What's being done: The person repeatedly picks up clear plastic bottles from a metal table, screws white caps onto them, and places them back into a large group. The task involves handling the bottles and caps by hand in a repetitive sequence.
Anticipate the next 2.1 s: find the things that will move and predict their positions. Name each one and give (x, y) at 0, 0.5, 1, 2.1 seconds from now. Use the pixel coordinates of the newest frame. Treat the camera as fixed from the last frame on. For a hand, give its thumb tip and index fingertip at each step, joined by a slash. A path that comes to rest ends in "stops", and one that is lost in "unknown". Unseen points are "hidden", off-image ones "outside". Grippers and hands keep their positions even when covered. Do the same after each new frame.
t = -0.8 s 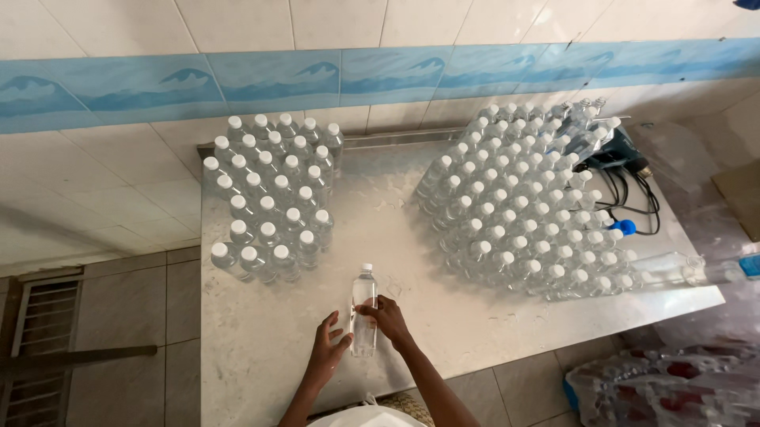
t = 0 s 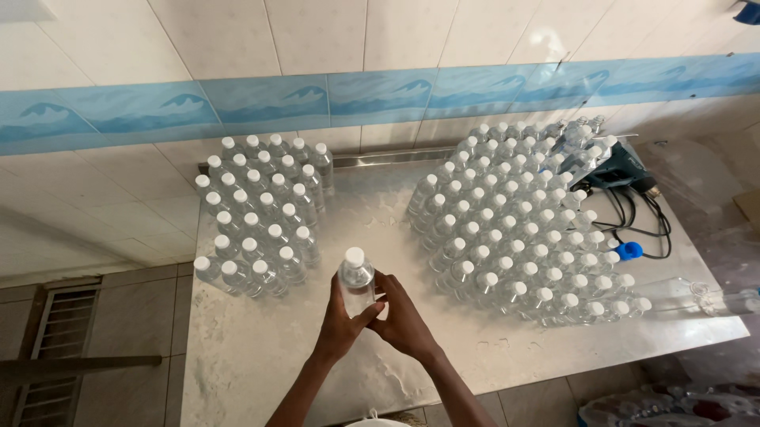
clear plastic bottle with white cap: (356, 282) (349, 296) (324, 327) (375, 349)
left hand: (381, 304)/(355, 266) (370, 313)/(347, 285) (346, 325)/(324, 326) (365, 371)/(368, 343)
right hand: (363, 317)/(363, 278) (381, 310)/(375, 285) (404, 329)/(401, 318) (399, 339)/(407, 357)

